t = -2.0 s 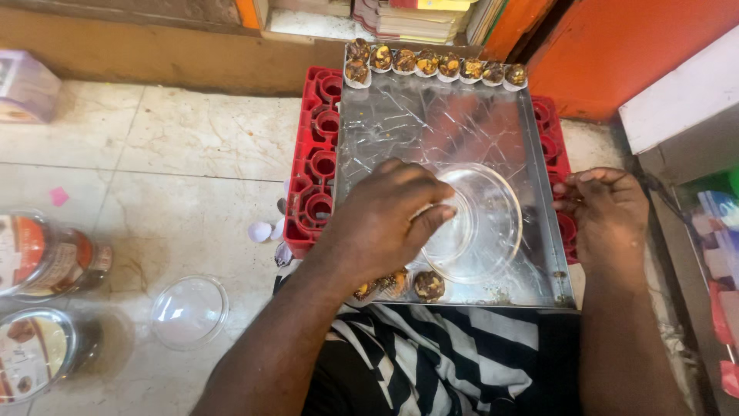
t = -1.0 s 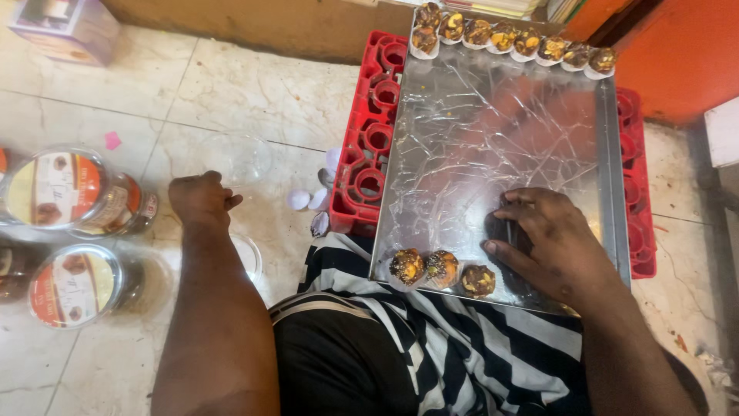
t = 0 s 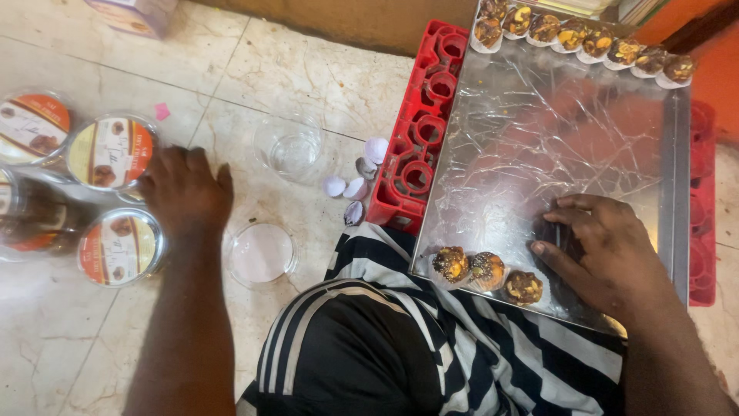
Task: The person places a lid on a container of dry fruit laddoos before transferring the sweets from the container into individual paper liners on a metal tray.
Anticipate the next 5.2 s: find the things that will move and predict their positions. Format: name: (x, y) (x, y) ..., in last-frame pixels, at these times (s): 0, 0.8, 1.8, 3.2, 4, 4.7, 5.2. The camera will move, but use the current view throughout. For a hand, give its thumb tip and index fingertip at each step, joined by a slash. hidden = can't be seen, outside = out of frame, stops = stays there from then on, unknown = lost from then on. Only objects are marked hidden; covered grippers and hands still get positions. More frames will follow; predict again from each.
clear tub of laddoos: (125, 162) (144, 162) (588, 237) (579, 242) (585, 244) (587, 246) (595, 244)
round lid with orange and white label: (111, 151) (128, 132) (612, 231) (604, 238) (609, 241) (613, 245) (622, 241)
left hand: (223, 171)/(192, 164) (182, 144)/(117, 117) (655, 225)/(604, 140) (594, 202)/(559, 183) (596, 198)/(576, 180) (599, 222)/(569, 193) (604, 214)/(576, 189)
right hand: (533, 249)/(549, 222) (536, 248)/(550, 215) (663, 220)/(650, 208) (639, 217)/(634, 209) (628, 220)/(636, 214) (643, 211)/(654, 203) (654, 210)/(677, 209)

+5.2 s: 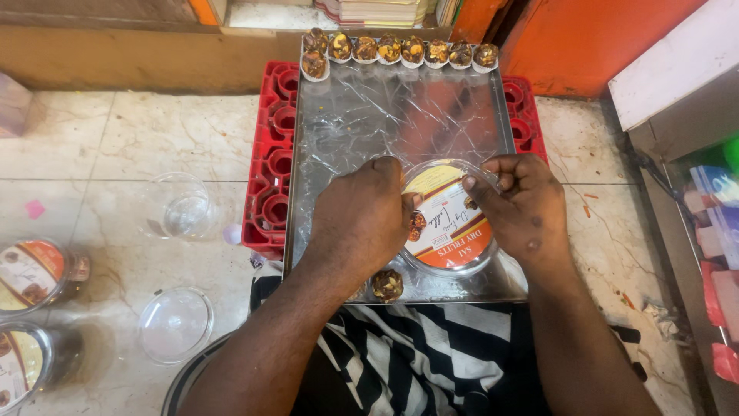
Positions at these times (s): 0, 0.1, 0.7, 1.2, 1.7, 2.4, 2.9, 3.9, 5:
clear tub of laddoos: (446, 223) (446, 223) (425, 214) (432, 205) (411, 203) (388, 209) (393, 204) (397, 204) (412, 200)
round lid with orange and white label: (446, 217) (446, 216) (429, 204) (435, 195) (412, 189) (387, 204) (392, 195) (398, 196) (410, 192)
left hand: (416, 200)/(390, 186) (416, 199)/(391, 187) (406, 174)/(387, 177) (396, 194)/(388, 150) (429, 214)/(416, 125) (419, 174)/(385, 156) (411, 162)/(378, 157) (417, 150)/(381, 141) (418, 146)/(384, 142)
right hand: (471, 181)/(489, 174) (474, 180)/(491, 170) (499, 227)/(497, 181) (485, 236)/(496, 158) (446, 248)/(464, 168) (433, 236)/(438, 212) (422, 241)/(433, 242) (459, 219)/(448, 221) (482, 210)/(474, 219)

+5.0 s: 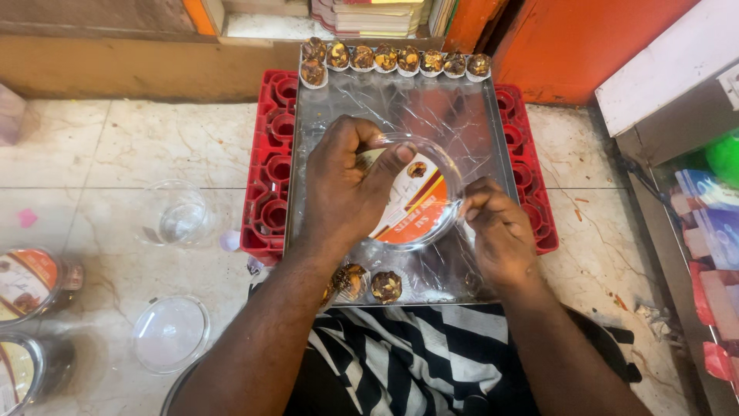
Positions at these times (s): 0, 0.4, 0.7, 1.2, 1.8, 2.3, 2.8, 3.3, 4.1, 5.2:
clear tub of laddoos: (406, 203) (408, 189) (409, 188) (412, 189) (440, 186) (423, 196) stops
round lid with orange and white label: (404, 193) (326, 204) (307, 213) (301, 200) (269, 193) (353, 258) (381, 238) (23, 190) (163, 337) hidden
left hand: (411, 148)/(379, 145) (262, 107)/(307, 146) (242, 104)/(287, 158) (237, 111)/(282, 158) (174, 101)/(245, 136) (300, 130)/(350, 189) (332, 253)/(337, 209) outside (154, 282)/(147, 277) (220, 143)/(201, 146)
right hand: (475, 211)/(467, 220) (448, 217)/(447, 210) (449, 219)/(448, 217) (420, 252)/(450, 222) (448, 250)/(474, 197) (435, 247)/(420, 247) (445, 232)/(450, 227) (461, 240)/(453, 236) (459, 208)/(465, 208) (422, 211)/(412, 176)

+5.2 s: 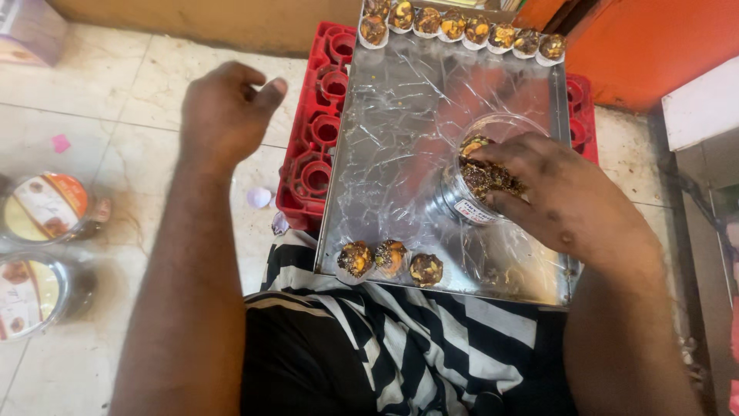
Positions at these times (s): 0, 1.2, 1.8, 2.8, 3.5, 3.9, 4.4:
dry fruit laddoo: (491, 177) (515, 202) (587, 176) (595, 173) (614, 197) (565, 177) (607, 191)
white paper liner: hidden hidden hidden (204, 40) (539, 175) (511, 185) (504, 192)
left hand: (281, 88)/(258, 89) (257, 198)/(249, 193) (253, 208)/(254, 205) (204, 63)/(186, 35) (514, 151)/(523, 141) (519, 181)/(509, 132) (499, 183)/(504, 170)
right hand: (488, 199)/(483, 159) (504, 230)/(513, 186) (606, 149)/(590, 170) (615, 134)/(609, 158) (660, 141)/(635, 192) (599, 167)/(568, 144) (659, 146)/(636, 166)

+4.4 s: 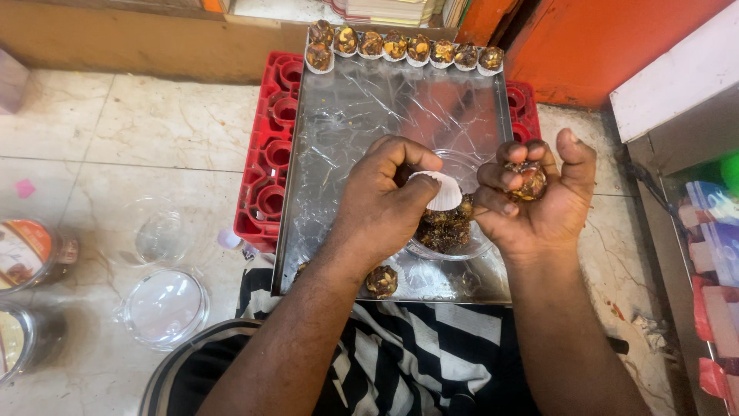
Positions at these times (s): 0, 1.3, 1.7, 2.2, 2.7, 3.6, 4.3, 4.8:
dry fruit laddoo: (527, 180) (513, 198) (509, 159) (534, 189) (545, 149) (580, 182) (477, 197) (455, 200)
white paper liner: (436, 191) (404, 169) (405, 162) (408, 163) (416, 163) (437, 182) (451, 200) (458, 214)
left hand: (431, 183)/(434, 171) (406, 153)/(404, 136) (413, 154)/(408, 128) (413, 150)/(409, 129) (397, 135)/(414, 122) (404, 148)/(432, 142) (419, 167)/(454, 163) (412, 165)/(448, 156)
right hand: (563, 136)/(545, 155) (555, 135)/(532, 189) (522, 138)/(496, 131) (581, 125)/(560, 173) (560, 128)/(533, 133) (631, 128)/(598, 157) (455, 219)/(470, 171) (444, 243)/(459, 178)

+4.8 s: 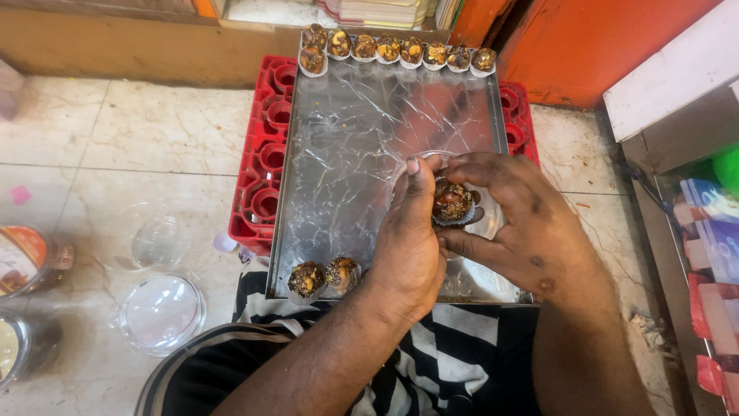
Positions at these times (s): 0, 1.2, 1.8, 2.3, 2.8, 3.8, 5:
dry fruit laddoo: (451, 201) (359, 78) (336, 61) (331, 60) stops
white paper liner: (455, 215) (351, 87) (332, 73) stops
white paper liner: hidden (230, 222) (230, 222) (230, 222) (230, 222) hidden (179, 179)
left hand: (407, 168)/(444, 158) (308, 126)/(310, 131) (299, 114)/(308, 124) (288, 107)/(298, 118) (189, 219)/(182, 219) (238, 235)/(238, 234) (182, 194)/(184, 167)
right hand: (441, 245)/(455, 180) (364, 103)/(361, 63) (340, 84)/(342, 50) (343, 77)/(341, 41) (502, 89)/(500, 82) (527, 134)/(522, 148) (459, 163)/(465, 162)

